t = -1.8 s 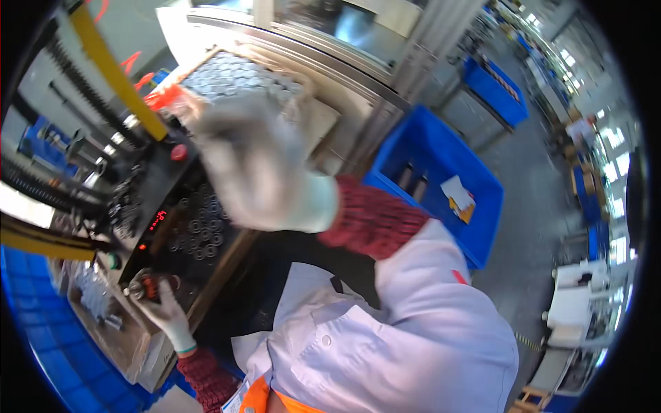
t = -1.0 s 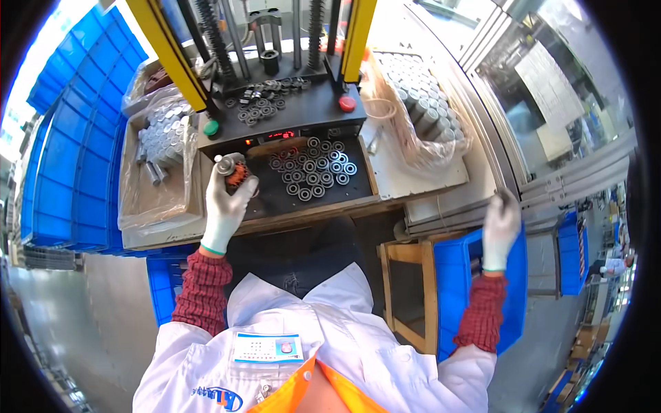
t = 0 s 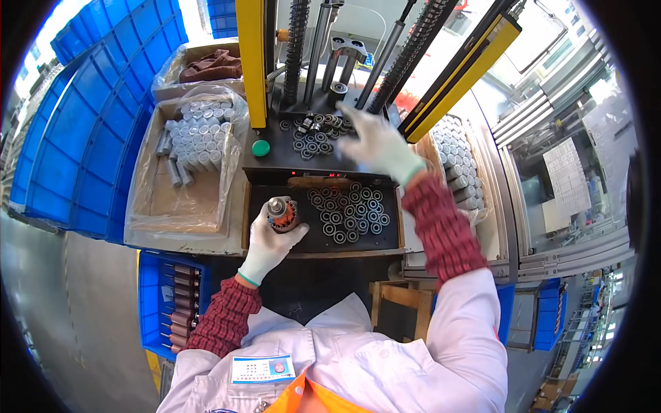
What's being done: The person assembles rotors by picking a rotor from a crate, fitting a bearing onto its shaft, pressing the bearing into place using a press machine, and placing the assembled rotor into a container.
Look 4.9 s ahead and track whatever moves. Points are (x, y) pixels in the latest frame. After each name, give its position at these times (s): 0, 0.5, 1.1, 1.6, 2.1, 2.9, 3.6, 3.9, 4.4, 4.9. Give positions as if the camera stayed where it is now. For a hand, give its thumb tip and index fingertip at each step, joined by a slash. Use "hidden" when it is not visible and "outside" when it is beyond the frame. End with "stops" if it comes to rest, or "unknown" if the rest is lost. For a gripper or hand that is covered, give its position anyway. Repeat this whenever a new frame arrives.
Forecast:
copper-wound rotor: (282, 216) (381, 74) (352, 54) (350, 60) stops
copper-wound rotor: hidden hidden hidden hidden hidden (178, 338) (296, 210) (299, 205) stops
steel ball bearing: hidden hidden hidden hidden hidden hidden (361, 200) (301, 190) stops
left hand: (304, 227)/(290, 203) (295, 216)/(290, 190) (287, 229)/(287, 219) (209, 304)/(207, 298) (183, 338)/(175, 338) (150, 321)/(151, 325) (296, 192)/(295, 184) (305, 196)/(303, 195) (317, 210)/(310, 177) (313, 213)/(305, 187)
right hand: (340, 143)/(343, 104) (371, 70)/(386, 68) (341, 51)/(363, 41) (282, 138)/(276, 115) (292, 202)/(283, 184) (313, 254)/(313, 235) (366, 205)/(364, 190) (309, 197)/(299, 177) (296, 181)/(307, 172) (309, 153)/(319, 120)

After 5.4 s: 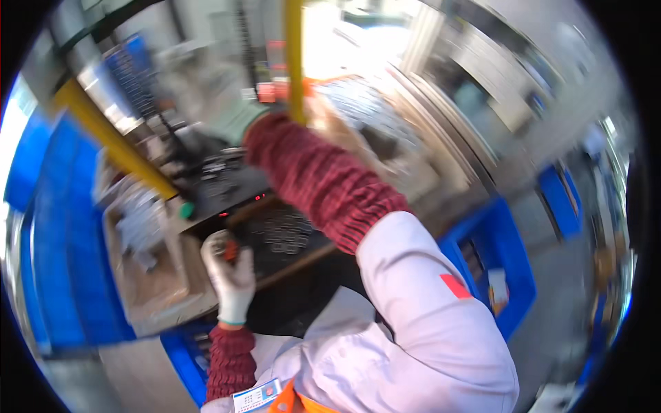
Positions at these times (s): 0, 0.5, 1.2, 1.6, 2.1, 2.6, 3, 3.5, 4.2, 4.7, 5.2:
copper-wound rotor: (389, 184) (484, 243) hidden hidden hidden hidden hidden hidden hidden hidden hidden
copper-wound rotor: (227, 251) (215, 251) (219, 256) (226, 264) (225, 264) (218, 263) (228, 250) (225, 105) (201, 96) (197, 105) (197, 105)
copper-wound rotor: hidden hidden hidden hidden hidden hidden hidden hidden hidden (226, 388) (239, 373)
steel ball bearing: (218, 248) (191, 242) (203, 251) (218, 261) (220, 263) (215, 262) (227, 239) (264, 75) (202, 57) hidden hidden
small steel bearing: hidden hidden hidden hidden (256, 142) (230, 136) (207, 131) hidden hidden hidden hidden
left hand: (243, 254)/(221, 238) (222, 245)/(198, 230) (232, 255)/(216, 240) (245, 262)/(224, 248) (247, 262)/(225, 248) (243, 263)/(221, 250) (253, 255)/(229, 241) (244, 263)/(226, 246) (237, 288)/(228, 278) (246, 386)/(241, 385) (220, 373)/(221, 377)
right hand: (186, 94)/(181, 79) (509, 211)/(512, 206) (433, 190)/(434, 180) (260, 148)/(261, 132) (260, 148)/(265, 135) (236, 118)/(237, 115) (243, 187)/(230, 144) (223, 102)/(237, 84) (209, 100)/(218, 67) (208, 213)/(187, 202) (228, 245)/(212, 224)

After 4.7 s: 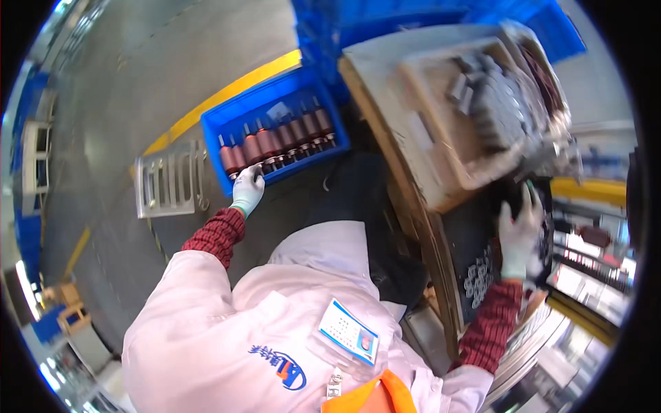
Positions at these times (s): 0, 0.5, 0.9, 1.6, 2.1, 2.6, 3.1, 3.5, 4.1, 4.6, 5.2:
copper-wound rotor: (594, 236) (594, 236) (594, 236) (594, 236) (594, 236) (594, 236) (594, 236) (593, 235) hidden hidden (358, 385)
copper-wound rotor: (252, 150) (263, 153) (242, 153) (476, 237) (503, 250) (489, 242) (495, 237) (500, 233) (484, 228) (482, 218) (479, 194)
steel ball bearing: hidden hidden hidden (484, 244) (524, 255) (515, 242) (505, 229) (498, 220) (492, 216) (492, 208) (502, 171)
left hand: (259, 176)/(258, 168) (262, 132)/(254, 130) (240, 123)/(241, 128) (491, 229)/(496, 228) (510, 251)/(511, 244) (502, 231)/(498, 226) (495, 241)/(517, 222) (488, 242)/(506, 227) (478, 234)/(498, 227) (478, 226)/(496, 218) (493, 199)/(501, 175)
right hand: (511, 204)/(526, 185) (491, 234)/(511, 220) (417, 239)/(440, 227) (478, 252)/(489, 242) (520, 264)/(528, 248) (521, 235)/(525, 225) (513, 213)/(518, 214) (601, 228)/(613, 231) (600, 189)/(608, 190) (535, 375)/(541, 383) (374, 399)/(367, 397)

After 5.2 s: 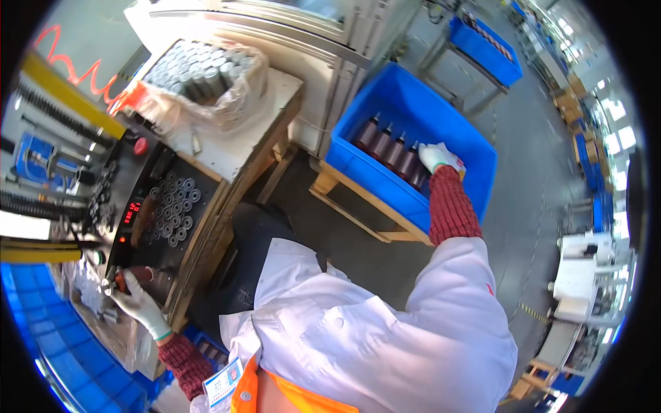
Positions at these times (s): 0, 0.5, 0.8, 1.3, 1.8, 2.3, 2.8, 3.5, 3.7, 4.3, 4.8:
copper-wound rotor: (132, 279) (135, 270) (134, 276) (145, 262) (66, 150) (70, 144) (64, 137) (63, 155) stops
copper-wound rotor: hidden hidden hidden hidden hidden hidden hidden (266, 388) (264, 383) (275, 371) (204, 381)
steel ball bearing: (108, 286) (130, 271) (132, 278) (142, 254) (68, 118) (64, 111) hidden hidden hidden hidden hidden
small steel bearing: hidden hidden (121, 154) (80, 170) (80, 170) (80, 170) hidden hidden hidden hidden hidden
left hand: (124, 272)/(112, 271) (148, 260)/(122, 257) (149, 265)/(127, 264) (161, 256)/(142, 251) (147, 247)/(117, 242) (170, 260)/(158, 257) (168, 258)/(158, 255) (259, 368)/(255, 370) (260, 381)/(259, 387) (261, 382)/(265, 382) (185, 375)/(186, 373)
right hand: (427, 147)/(431, 151) (156, 172)/(147, 162) (133, 152)/(133, 140) (112, 176)/(98, 162) (64, 158)/(65, 139) (62, 152)/(71, 133) (64, 150)/(64, 120) (113, 230)/(98, 228) (131, 245)/(118, 241) (190, 287)/(170, 281) (183, 213)/(167, 212)

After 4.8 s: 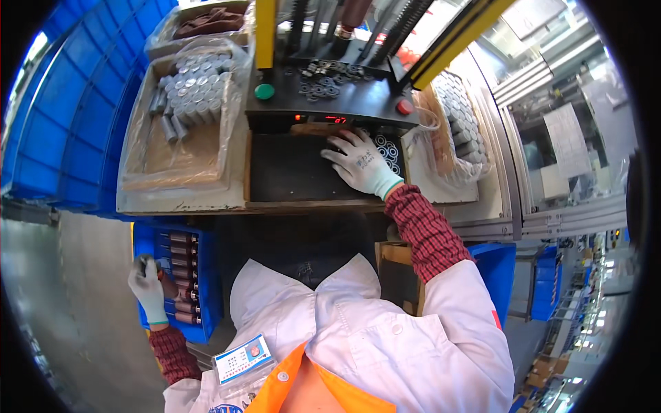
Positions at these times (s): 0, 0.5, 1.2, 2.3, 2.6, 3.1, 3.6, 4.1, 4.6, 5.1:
copper-wound rotor: (354, 12) (354, 12) (354, 12) (354, 12) (354, 12) (453, 231) (463, 319) hidden hidden hidden
copper-wound rotor: (167, 286) (306, 159) (307, 153) (299, 143) (297, 140) (282, 150) (270, 145) (286, 141) (287, 163) (285, 159)
steel ball bearing: hidden (383, 185) (316, 131) (296, 129) (292, 129) (279, 140) (253, 119) (281, 125) (280, 153) (282, 149)
small steel bearing: hidden hidden hidden hidden hidden hidden hidden hidden (354, 69) (340, 35)
left hand: (148, 259)/(152, 259) (299, 138)/(299, 129) (314, 146)/(311, 138) (314, 149)/(307, 119) (309, 151)/(296, 128) (293, 159)/(283, 137) (277, 132)/(259, 111) (299, 146)/(292, 127) (302, 170)/(289, 144) (303, 171)/(285, 137)
right hand: (338, 165)/(327, 147) (379, 188)/(391, 182) (322, 136)/(310, 119) (290, 123)/(298, 116) (282, 89)/(296, 43) outside (496, 300)/(501, 296) (502, 249)/(507, 245) (353, 75)/(356, 66) (344, 51)/(339, 33)

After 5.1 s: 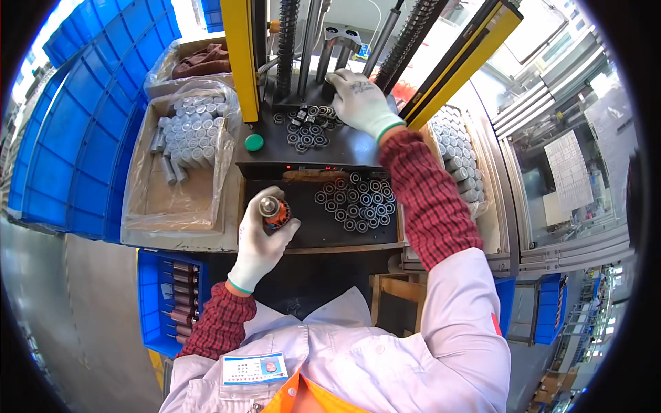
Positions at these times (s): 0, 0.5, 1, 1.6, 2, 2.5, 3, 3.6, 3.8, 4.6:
copper-wound rotor: (275, 212) (344, 113) (364, 60) (335, 52) stops
copper-wound rotor: hidden hidden hidden hidden hidden (180, 318) (190, 318) (175, 313) (197, 283) (287, 202)
steel ball bearing: (268, 205) (377, 102) (400, 48) (353, 10) hidden hidden hidden hidden hidden hidden
left hand: (292, 223)/(274, 190) (323, 173)/(305, 123) (275, 224)/(269, 206) (254, 270)/(250, 244) (147, 302)/(172, 268) (190, 311)/(191, 309) (167, 308)/(172, 311) (160, 287)/(162, 286) (176, 261)/(181, 256) (295, 192)/(293, 189)
right hand: (335, 95)/(331, 75) (331, 122)/(345, 102) (352, 55)/(369, 51) (337, 56)/(360, 29) (259, 161)/(253, 140) (277, 207)/(269, 188) (282, 212)/(226, 216) (363, 245)/(367, 229) (391, 220)/(394, 206) (294, 198)/(284, 181)

